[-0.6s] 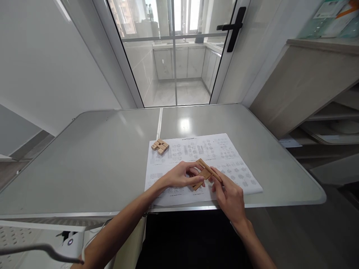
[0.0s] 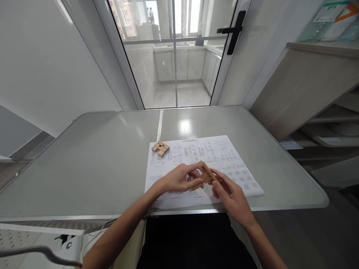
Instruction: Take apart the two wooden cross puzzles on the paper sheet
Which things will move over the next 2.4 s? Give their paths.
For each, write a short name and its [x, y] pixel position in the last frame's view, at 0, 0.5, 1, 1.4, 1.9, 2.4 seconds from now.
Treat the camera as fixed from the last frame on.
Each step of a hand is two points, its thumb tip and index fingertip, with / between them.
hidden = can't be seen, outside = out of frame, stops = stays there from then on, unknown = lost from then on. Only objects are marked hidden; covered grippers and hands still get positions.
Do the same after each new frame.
notched wooden puzzle piece: [210, 173] [219, 177] [221, 166] [214, 165] [212, 166] [221, 170]
slotted wooden puzzle piece: [205, 177] [211, 178] [207, 170] [207, 171] [207, 171] [217, 173]
flat wooden puzzle piece: [196, 185] [199, 179] [201, 177] [200, 178] [203, 177] [213, 176]
left hand: [206, 182]/[211, 174] [209, 183]/[208, 180] [203, 177]/[202, 177] [204, 172]/[196, 171] [206, 171]/[198, 164] [224, 180]/[222, 167]
right hand: [214, 180]/[208, 169] [219, 174]/[210, 176] [220, 164]/[219, 170] [215, 161]/[214, 163] [213, 164]/[212, 164] [228, 168]/[226, 163]

